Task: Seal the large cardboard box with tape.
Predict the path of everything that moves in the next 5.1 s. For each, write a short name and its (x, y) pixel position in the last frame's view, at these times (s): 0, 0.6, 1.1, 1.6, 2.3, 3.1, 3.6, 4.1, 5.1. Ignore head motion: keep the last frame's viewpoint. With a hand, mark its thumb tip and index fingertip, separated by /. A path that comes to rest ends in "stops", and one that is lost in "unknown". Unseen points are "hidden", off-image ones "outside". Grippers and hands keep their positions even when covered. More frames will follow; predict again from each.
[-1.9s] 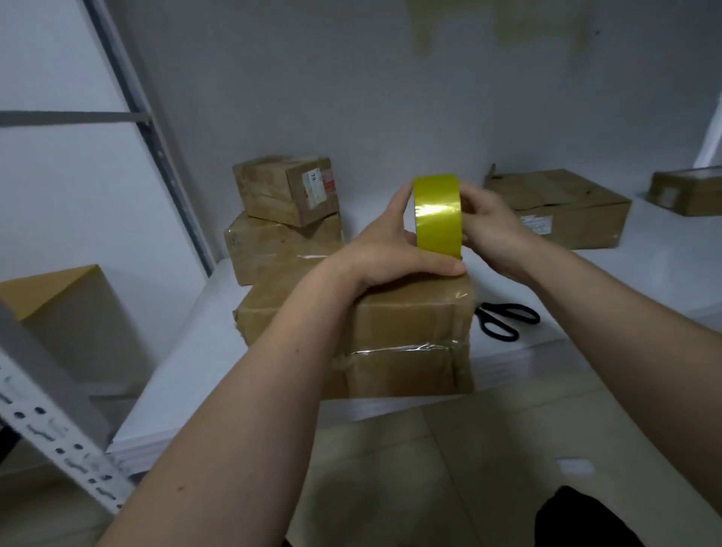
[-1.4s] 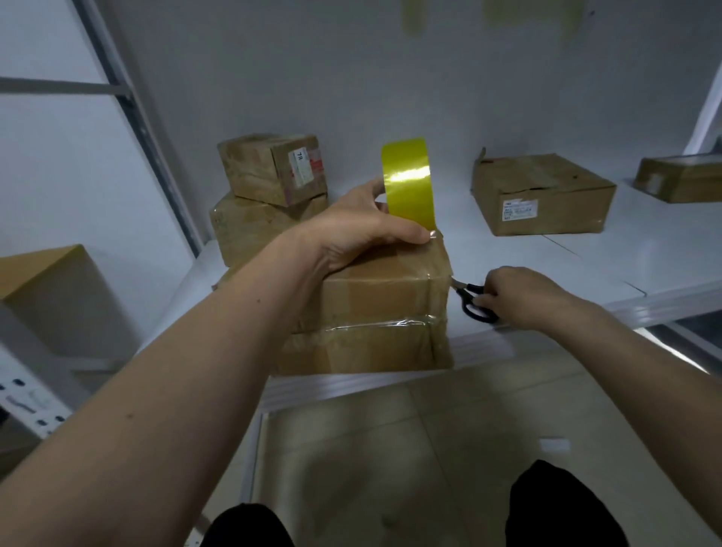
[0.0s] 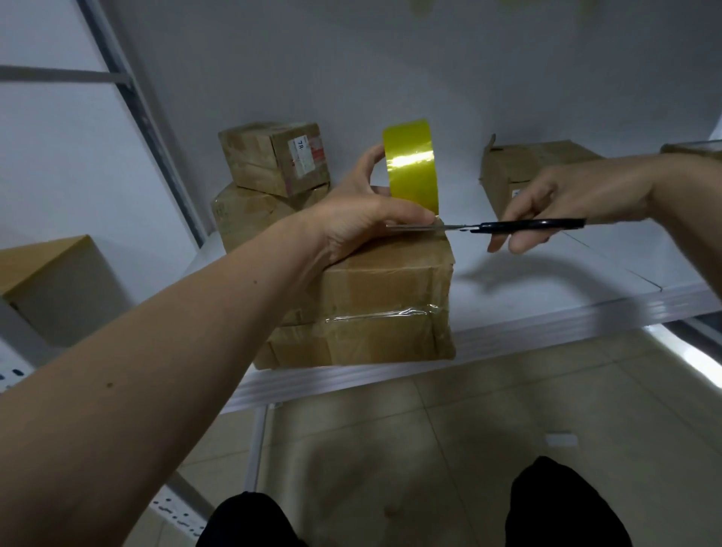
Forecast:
large cardboard box: (355, 295) (355, 295) (355, 295) (355, 295) (345, 290) (322, 241) (396, 236) (407, 234) (407, 234)
yellow tape roll: (411, 167) (384, 154) (376, 149) (378, 156) (271, 158) (187, 193) (216, 141) outside outside
black-handled scissors: (487, 228) (493, 226) (510, 284) stops
left hand: (430, 225)/(406, 155) (411, 204)/(374, 147) (409, 199)/(367, 144) (406, 204)/(370, 151) (328, 205)/(243, 142) (239, 194)/(189, 193) (268, 170)/(249, 138) (305, 87)/(320, 60) (316, 78)/(319, 69)
right hand: (525, 245)/(485, 250) (504, 252)/(533, 248) (504, 197)/(507, 207) (416, 264)/(393, 236) (428, 266)/(423, 278) (406, 183)/(383, 188) (413, 115)/(408, 92) outside outside

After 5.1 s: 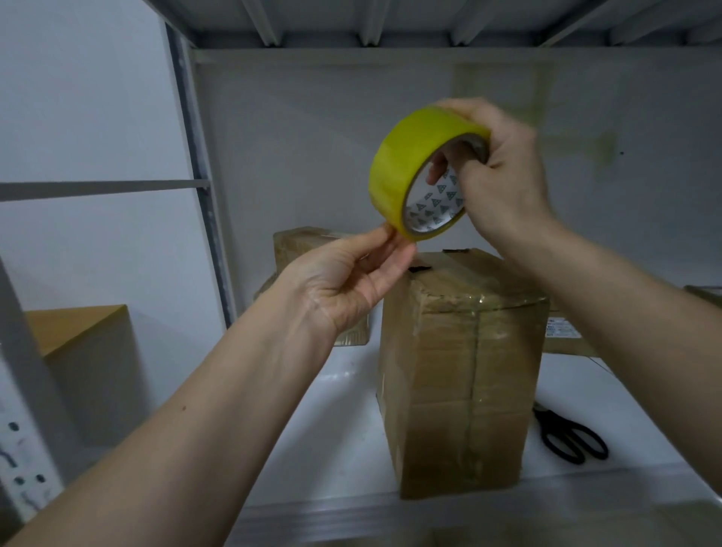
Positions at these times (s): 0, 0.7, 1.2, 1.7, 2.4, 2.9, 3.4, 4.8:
large cardboard box: (460, 370) (460, 370) (460, 370) (460, 370) (464, 369) (458, 368) (445, 369) (446, 378)
yellow tape roll: (430, 174) (462, 223) (467, 226) (468, 227) (466, 231) (463, 229) (445, 216) (450, 233)
left hand: (398, 234)/(407, 234) (371, 274)/(373, 273) (381, 290)/(387, 287) (381, 287)/(393, 292) (395, 265)/(418, 262) (375, 292)/(406, 272) (386, 283)/(401, 267) (383, 287)/(424, 289)
right hand: (452, 155)/(434, 111) (464, 192)/(462, 216) (467, 196)/(469, 217) (460, 228)/(471, 240) (479, 213)/(473, 227) (470, 227)/(471, 232) (453, 184)/(445, 200) (447, 238)/(451, 232)

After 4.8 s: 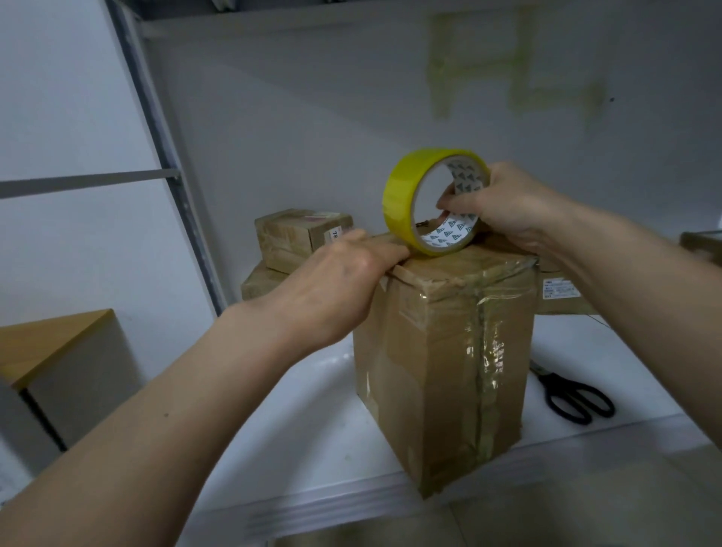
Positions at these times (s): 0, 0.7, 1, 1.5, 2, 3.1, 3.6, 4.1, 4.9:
large cardboard box: (443, 355) (440, 362) (436, 369) (438, 366) (425, 358) (422, 358) (429, 353) (428, 353) (432, 338)
yellow tape roll: (437, 201) (423, 211) (415, 215) (419, 211) (409, 209) (477, 187) (491, 189) (511, 233) (381, 198)
left hand: (369, 265)/(413, 264) (475, 303)/(394, 291) (461, 321)/(398, 297) (450, 304)/(375, 303) (447, 299)/(365, 294) (487, 294)/(423, 253) (501, 299)/(436, 269) (497, 297)/(457, 231) (425, 315)/(320, 252)
right hand: (433, 206)/(438, 199) (433, 207)/(432, 210) (427, 205)/(428, 211) (430, 202)/(433, 208) (433, 207)/(430, 217) (486, 204)/(487, 210) (494, 204)/(495, 212) (503, 254)/(489, 263) (398, 219)/(405, 256)

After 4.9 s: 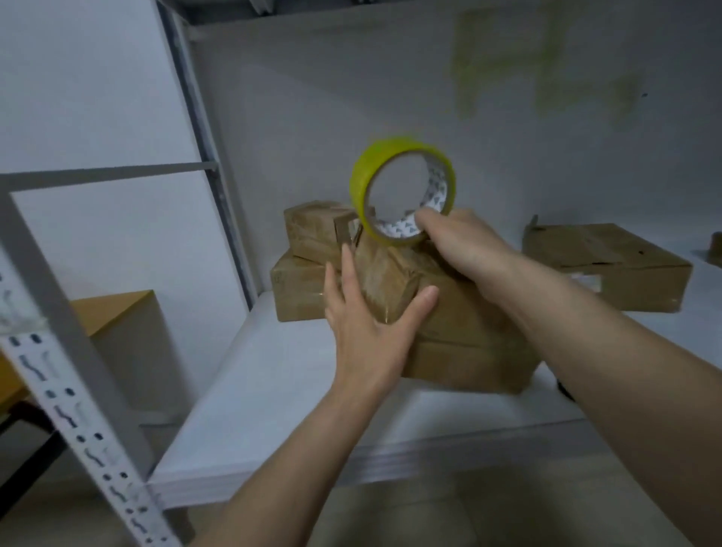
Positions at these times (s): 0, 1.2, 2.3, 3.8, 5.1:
large cardboard box: (446, 316) (423, 353) (429, 355) (430, 369) (440, 371)
yellow tape roll: (403, 191) (373, 283) (426, 271) (440, 264) (465, 259)
left hand: (440, 294)/(347, 239) (347, 335)/(344, 315) (392, 341)/(361, 303) (458, 325)/(402, 297) (460, 315)/(427, 290)
right hand: (419, 210)/(424, 244) (396, 280)/(403, 295) (442, 259)/(451, 270) (440, 271)/(440, 266) (460, 258)/(460, 255)

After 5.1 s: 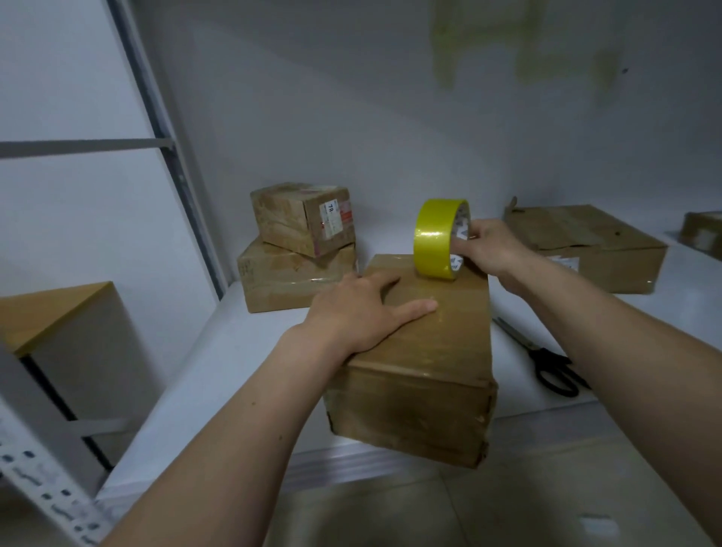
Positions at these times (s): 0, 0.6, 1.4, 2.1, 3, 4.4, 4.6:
large cardboard box: (415, 359) (421, 297) (391, 338) (377, 348) (421, 332) (430, 283) (417, 278)
yellow tape roll: (442, 239) (482, 152) (400, 232) (379, 171) (434, 169) (468, 125) (419, 195)
left hand: (435, 300)/(402, 273) (435, 284)/(376, 197) (432, 297)/(370, 197) (396, 264)/(350, 242) (385, 234)/(391, 222) (476, 309)/(430, 244) (443, 329)/(396, 306)
right hand: (437, 238)/(437, 235) (509, 133)/(502, 133) (401, 170)/(390, 164) (387, 128)/(380, 132) (443, 140)/(465, 173) (476, 102)/(465, 109) (440, 145)/(425, 139)

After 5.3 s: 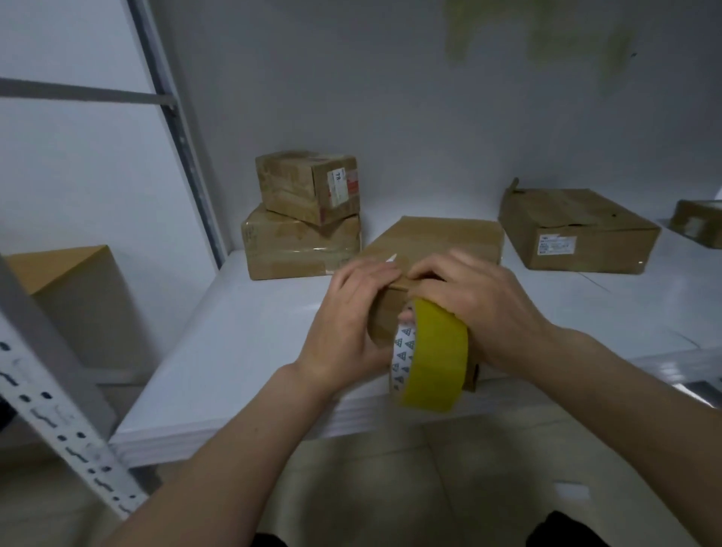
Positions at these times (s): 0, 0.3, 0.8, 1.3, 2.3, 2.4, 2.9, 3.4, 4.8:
large cardboard box: (434, 282) (433, 307) (436, 317) (431, 310) (446, 287) (445, 285) (451, 283) (458, 296) (458, 296)
yellow tape roll: (430, 354) (399, 313) (406, 284) (438, 225) (456, 219) (456, 219) (446, 215) (448, 215) (468, 202)
black-handled scissors: (542, 330) (542, 330) (542, 330) (542, 330) (542, 330) (542, 330) (542, 330) (535, 335) (562, 317)
left hand: (411, 325)/(396, 274) (416, 322)/(406, 269) (443, 326)/(394, 257) (428, 295)/(406, 281) (478, 296)/(484, 288) (468, 297)/(480, 282) (472, 282)/(472, 277) (496, 302)/(473, 273) (467, 250)/(466, 233)
right hand: (398, 309)/(412, 298) (414, 267)/(413, 271) (419, 270)/(437, 280) (440, 208)/(437, 220) (442, 243)/(449, 246) (443, 242)/(452, 247) (442, 206)/(446, 221) (506, 303)/(517, 313) (563, 321)/(592, 317)

